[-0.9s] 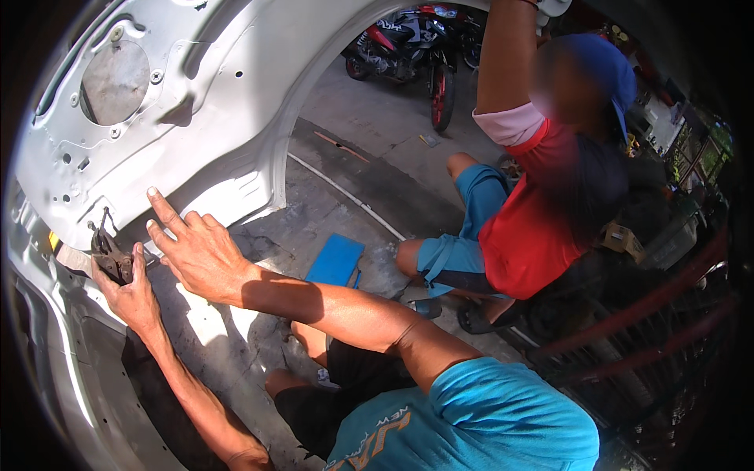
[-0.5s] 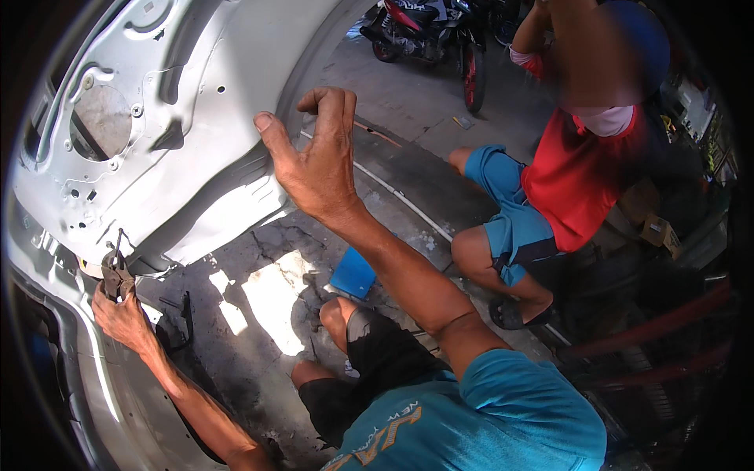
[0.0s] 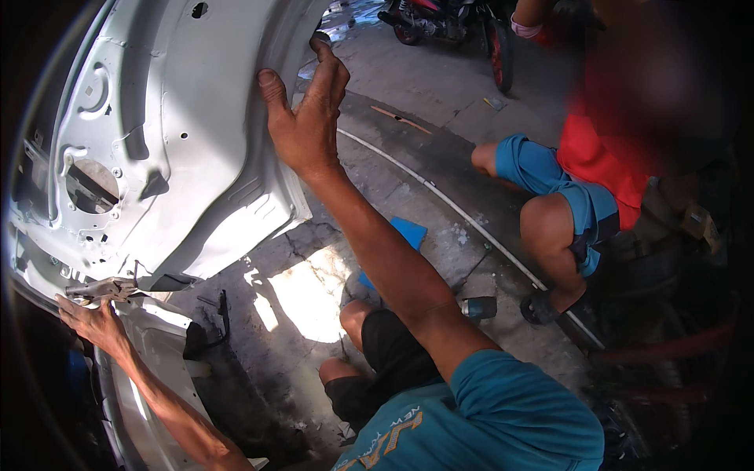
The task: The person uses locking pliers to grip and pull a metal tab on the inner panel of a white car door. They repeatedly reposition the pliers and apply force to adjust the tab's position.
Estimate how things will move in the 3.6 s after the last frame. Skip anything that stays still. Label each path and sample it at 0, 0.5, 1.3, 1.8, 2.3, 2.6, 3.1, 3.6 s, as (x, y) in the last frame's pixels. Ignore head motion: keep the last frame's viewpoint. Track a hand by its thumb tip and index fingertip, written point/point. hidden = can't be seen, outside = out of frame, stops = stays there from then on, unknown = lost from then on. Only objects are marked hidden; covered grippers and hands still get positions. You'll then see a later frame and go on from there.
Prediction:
metal locking pliers: (104, 290) (84, 276) (141, 300) (144, 305) (147, 296) (188, 285) (154, 290) (82, 237)
white car door: (165, 153) (158, 152) (150, 157) (168, 157) (203, 138) (209, 133) stops
left hand: (95, 294)/(61, 295) (67, 276)/(36, 262) (171, 282)/(123, 297) (162, 302)/(139, 303) (152, 309)/(133, 309) (239, 275)/(228, 288) (167, 320)/(158, 333) (95, 224)/(70, 227)
right hand: (253, 83)/(314, 48) (260, 88)/(294, 49) (258, 85)/(286, 55) (271, 78)/(299, 57) (279, 70)/(317, 55) (282, 68)/(318, 54) (279, 68)/(317, 54) (281, 66)/(321, 50)

